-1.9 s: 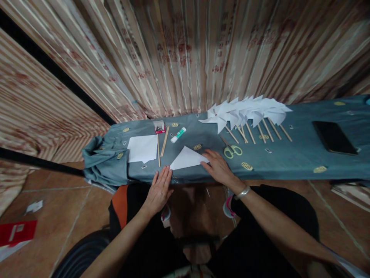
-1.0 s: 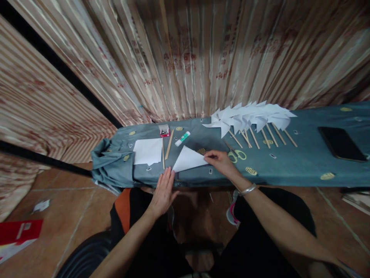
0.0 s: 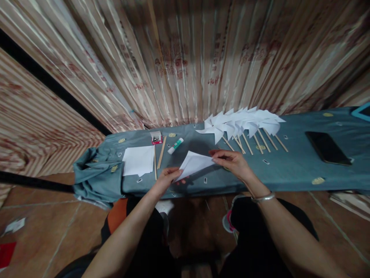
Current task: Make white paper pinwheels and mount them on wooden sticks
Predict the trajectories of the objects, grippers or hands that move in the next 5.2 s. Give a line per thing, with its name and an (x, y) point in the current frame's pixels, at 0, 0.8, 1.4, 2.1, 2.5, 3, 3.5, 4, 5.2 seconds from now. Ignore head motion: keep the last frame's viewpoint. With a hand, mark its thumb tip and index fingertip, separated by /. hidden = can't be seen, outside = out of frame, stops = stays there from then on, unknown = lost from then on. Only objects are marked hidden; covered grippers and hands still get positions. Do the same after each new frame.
white square paper sheet: (195, 163) (188, 150) (177, 136) (182, 140) (185, 141) (186, 141) (186, 141) (185, 141) (188, 143)
scissors with pale green handles: hidden (227, 159) (207, 158) (201, 170) stops
left hand: (185, 171)/(188, 173) (179, 154)/(176, 151) (166, 141)/(164, 137) (172, 144)/(171, 139) (174, 146)/(173, 140) (174, 146)/(173, 140) (175, 146)/(174, 141) (174, 146)/(173, 141) (177, 148)/(176, 142)
right hand: (213, 160)/(212, 159) (229, 165)/(231, 162) (211, 161)/(205, 160) (201, 181)/(195, 171) (202, 182)/(195, 173) (202, 182)/(196, 173) (201, 182)/(196, 173) (200, 180)/(196, 173) (199, 177)/(196, 171)

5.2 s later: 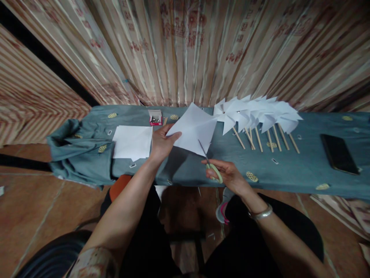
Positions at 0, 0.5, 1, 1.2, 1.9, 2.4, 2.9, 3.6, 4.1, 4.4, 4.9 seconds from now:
white square paper sheet: (194, 129) (197, 133) (197, 133) (198, 133) (199, 134) (198, 133) (199, 136) (204, 160) (219, 131) (201, 135) (184, 122)
scissors with pale green handles: (208, 162) (210, 162) (209, 162) (210, 162) (211, 162) (211, 162) (210, 164) (234, 152) (228, 149) (219, 147) (207, 166)
left hand: (181, 133)/(180, 126) (185, 136)/(183, 130) (186, 137)/(184, 130) (187, 138)/(184, 131) (188, 139)/(186, 133) (188, 139)/(185, 133) (186, 138)/(184, 132) (194, 154)/(194, 145) (209, 153)/(206, 141) (206, 148)/(200, 141) (191, 134)/(185, 129)
right hand: (205, 171)/(200, 163) (206, 172)/(201, 165) (205, 172)/(204, 170) (205, 172)/(208, 173) (206, 172)/(208, 171) (206, 171)/(208, 168) (204, 174)/(204, 169) (223, 159)/(227, 143) (219, 146)/(223, 139) (208, 147)/(212, 141) (199, 172)/(197, 169)

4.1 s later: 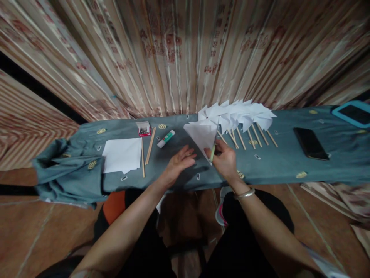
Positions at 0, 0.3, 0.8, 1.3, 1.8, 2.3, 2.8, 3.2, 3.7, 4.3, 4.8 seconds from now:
white square paper sheet: (203, 136) (186, 141) (170, 131) (178, 134) (178, 133) (178, 133) (178, 134) (182, 137) (183, 138) stops
scissors with pale green handles: (213, 151) (204, 150) (195, 170) (195, 172) (195, 172) (195, 172) (195, 171) (196, 170) stops
left hand: (193, 157)/(192, 146) (192, 153)/(186, 147) (177, 141)/(171, 138) (183, 144)/(178, 140) (183, 145)/(178, 140) (182, 144)/(178, 140) (180, 146)/(177, 143) (184, 149)/(181, 144) (186, 151)/(181, 145) (187, 152)/(183, 148) (188, 153)/(184, 148)
right hand: (204, 149)/(208, 142) (194, 152)/(198, 145) (187, 176)/(187, 174) (189, 180)/(189, 180) (189, 179)/(189, 178) (188, 180)/(188, 178) (188, 181)/(189, 177) (190, 179)/(189, 176) (190, 179)/(190, 175) stops

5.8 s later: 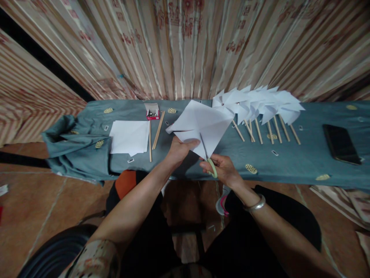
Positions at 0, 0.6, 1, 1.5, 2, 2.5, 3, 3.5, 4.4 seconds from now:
white square paper sheet: (199, 125) (199, 125) (195, 123) (190, 121) (211, 147) (216, 123) (197, 121) (180, 113) (188, 117)
scissors with pale green handles: (208, 158) (208, 157) (207, 161) (230, 151) (237, 140) (243, 133) (223, 130) (213, 150) (210, 157)
left hand: (200, 142)/(195, 136) (200, 141)/(195, 137) (196, 137)/(191, 132) (189, 135)/(184, 128) (201, 157)/(199, 154) (194, 130)/(199, 131) (189, 125)/(189, 123) (169, 118)/(168, 112) (179, 120)/(179, 115)
right hand: (199, 165)/(199, 164) (198, 166)/(198, 163) (200, 169)/(198, 166) (224, 157)/(220, 154) (227, 146)/(227, 144) (229, 132)/(229, 130) (211, 130)/(212, 131) (206, 153)/(201, 154) (204, 165)/(200, 165)

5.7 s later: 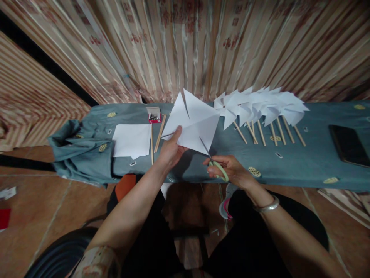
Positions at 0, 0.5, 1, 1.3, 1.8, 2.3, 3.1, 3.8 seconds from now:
white square paper sheet: (191, 123) (193, 124) (194, 124) (196, 126) stops
left hand: (182, 127)/(183, 122) (183, 128)/(185, 123) (185, 129)/(186, 125) (187, 131)/(189, 127) (187, 131)/(189, 128) stops

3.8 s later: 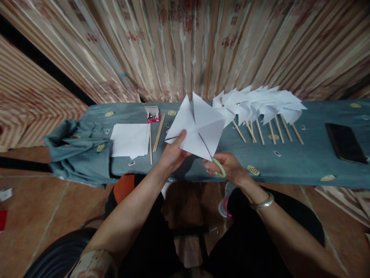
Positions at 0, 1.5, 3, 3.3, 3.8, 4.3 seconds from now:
white square paper sheet: (196, 127) (207, 155) (185, 126) (188, 126) (186, 125) (190, 127)
scissors with pale green handles: (212, 158) (236, 148) (207, 164) stops
left hand: (187, 131)/(189, 129) (198, 143)/(199, 141) (188, 131)/(181, 122) (189, 133)/(183, 124) (188, 132)/(181, 122) (191, 136)/(186, 130)
right hand: (203, 166)/(204, 166) (223, 157)/(222, 148) (199, 169)/(198, 173) stops

